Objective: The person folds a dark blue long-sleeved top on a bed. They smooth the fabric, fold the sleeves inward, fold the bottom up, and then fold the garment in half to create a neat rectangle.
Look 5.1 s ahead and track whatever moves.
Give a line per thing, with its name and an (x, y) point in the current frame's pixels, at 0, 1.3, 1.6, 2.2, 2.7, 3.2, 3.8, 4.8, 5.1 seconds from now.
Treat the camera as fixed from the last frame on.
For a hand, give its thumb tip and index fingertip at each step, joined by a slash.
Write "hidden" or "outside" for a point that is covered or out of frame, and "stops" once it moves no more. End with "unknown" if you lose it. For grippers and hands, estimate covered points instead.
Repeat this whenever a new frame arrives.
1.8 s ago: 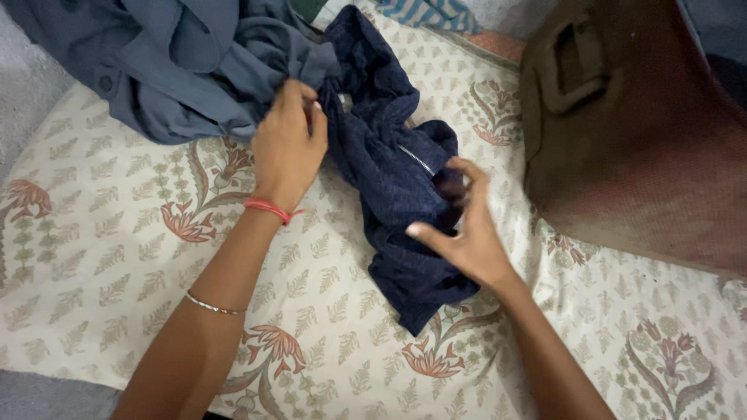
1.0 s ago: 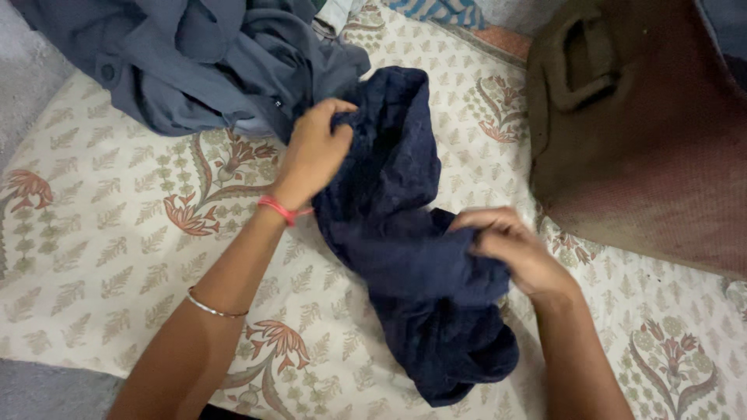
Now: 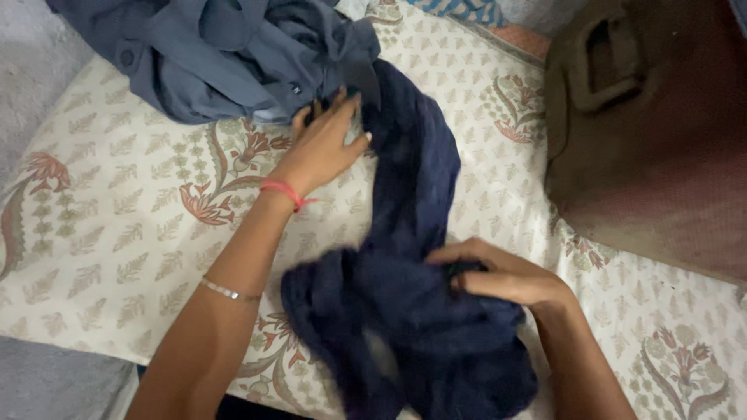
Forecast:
dark blue long-sleeved top: (414, 286) (439, 249) (444, 249) (442, 234) (442, 225) (421, 221) (437, 225) (422, 225) (416, 212)
grey buttoned shirt: (228, 52) (247, 49) stops
left hand: (366, 137)/(354, 94) (404, 185)/(404, 168) (394, 129)/(381, 125) (303, 54)/(293, 50) (365, 165)/(356, 161) (414, 143)/(399, 132) (419, 241)/(382, 245) (406, 152)/(423, 131) (330, 189)/(343, 130)
right hand: (459, 283)/(431, 264) (519, 184)/(506, 184) (545, 175)/(506, 189) (597, 154)/(552, 176) (564, 183)/(562, 181) (539, 179)/(545, 172) (557, 185)/(551, 171) (565, 189)/(569, 177) (505, 187)/(558, 143)

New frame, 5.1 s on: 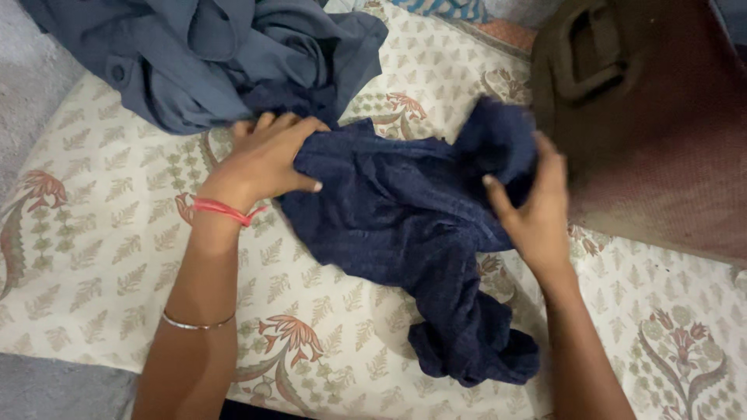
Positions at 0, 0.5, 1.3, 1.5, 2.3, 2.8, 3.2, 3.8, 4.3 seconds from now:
dark blue long-sleeved top: (403, 210) (396, 241) (396, 188) (399, 193) (391, 194) (412, 202) (426, 215) (404, 194) (392, 211)
left hand: (316, 192)/(326, 133) (341, 198)/(334, 178) (296, 85)/(281, 39) (348, 121)/(345, 103) (270, 139)/(249, 149) (375, 136)/(382, 107) (376, 151)/(347, 158) (221, 48)/(232, 20) (233, 50)/(265, 70)
right hand: (490, 180)/(538, 134) (487, 207)/(492, 197) (529, 166)/(543, 137) (495, 179)/(503, 170) (531, 170)/(543, 166) (492, 180)/(479, 175) (482, 183)/(465, 179) (469, 186)/(497, 207) (485, 190)/(483, 187)

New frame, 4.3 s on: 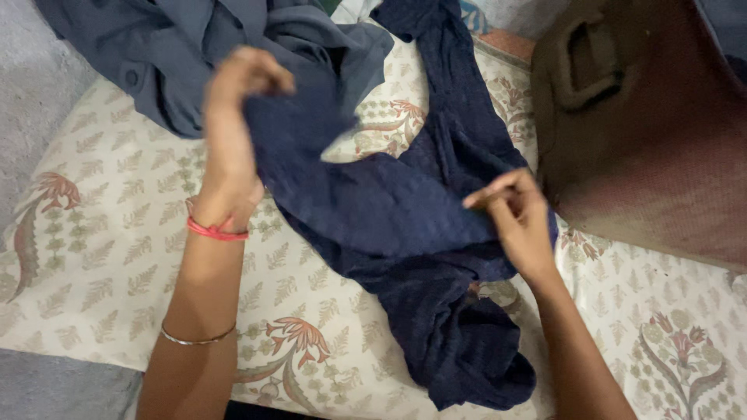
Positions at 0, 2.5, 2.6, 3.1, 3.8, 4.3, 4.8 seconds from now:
dark blue long-sleeved top: (403, 216) (286, 167) (316, 178) (313, 180) (319, 172) (316, 168) (317, 176)
right hand: (491, 194)/(490, 191) (302, 213)/(299, 181) (342, 221)/(342, 193) (482, 253)/(458, 213) (523, 209)/(530, 213) (467, 278)/(460, 243) (420, 333)/(419, 282)

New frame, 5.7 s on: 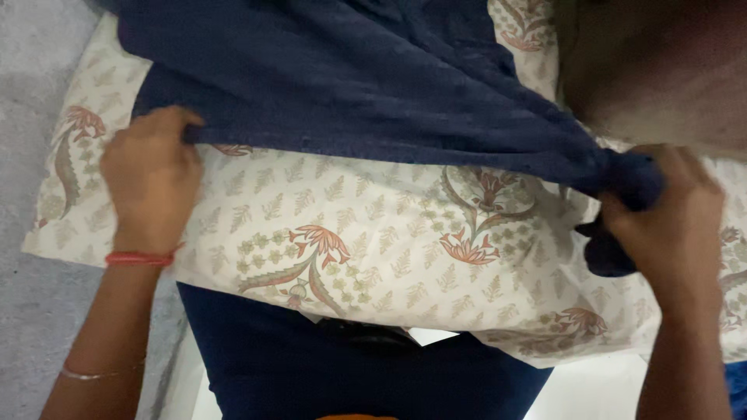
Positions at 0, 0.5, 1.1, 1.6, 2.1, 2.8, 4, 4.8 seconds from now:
dark blue long-sleeved top: (362, 82) (429, 118) outside (407, 92) (404, 137) (378, 142) (441, 125) (366, 128)
left hand: (185, 146)/(195, 129) (201, 149)/(172, 118) outside (161, 147)/(208, 131) (178, 195)/(192, 186) (267, 47)/(237, 39) outside outside
right hand: (612, 196)/(635, 165) (673, 190)/(666, 182) (701, 57)/(699, 40) (634, 204)/(616, 157) (613, 236)/(614, 218) (386, 90)/(395, 72) (334, 82)/(342, 73) (374, 42)/(382, 39)

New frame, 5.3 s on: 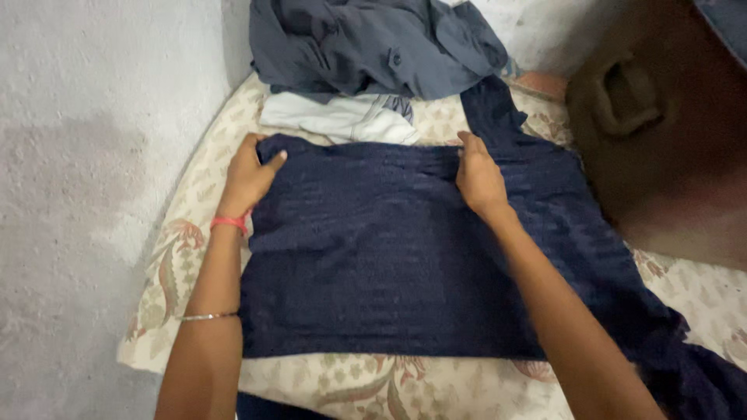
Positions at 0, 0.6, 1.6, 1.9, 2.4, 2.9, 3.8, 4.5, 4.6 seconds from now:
dark blue long-sleeved top: (420, 251) (410, 237) (433, 227) (437, 223) (427, 226) (420, 227) (420, 228) (429, 233) (428, 232)
left hand: (283, 152)/(267, 139) (263, 102)/(249, 98) (275, 131)/(265, 124) (279, 135)/(268, 125) (275, 143)/(264, 123) (361, 184)/(343, 146) (253, 202)/(239, 183) (291, 251)/(281, 229) (320, 316)/(312, 264)
right hand: (459, 156)/(459, 137) (477, 99)/(477, 97) (295, 286)/(299, 247) (263, 330)/(249, 296) (287, 299)/(277, 285) (492, 231)/(500, 198) (495, 256)/(493, 225) (382, 356)/(376, 308) (381, 349)/(378, 321)

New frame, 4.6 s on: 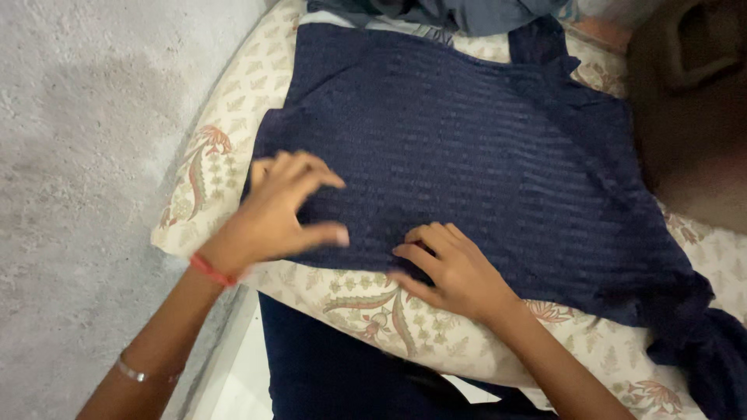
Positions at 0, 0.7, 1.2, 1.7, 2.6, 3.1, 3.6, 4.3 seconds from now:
dark blue long-sleeved top: (461, 169) (461, 175) (457, 176) (461, 178) (457, 174) (468, 184) (471, 155) (451, 147)
left hand: (340, 239)/(338, 188) (224, 238)/(252, 229) (287, 108)/(266, 99) (331, 108)/(321, 77) (358, 257)/(347, 187) (313, 261)/(320, 237) (285, 183)/(278, 167) (278, 153)/(260, 118)
right hand: (396, 279)/(396, 253) (380, 280)/(386, 277) (364, 288)/(371, 264) (362, 288)/(369, 265) (562, 293)/(593, 244) (638, 322)/(643, 279) (674, 246)/(696, 234) (630, 190)/(667, 186)

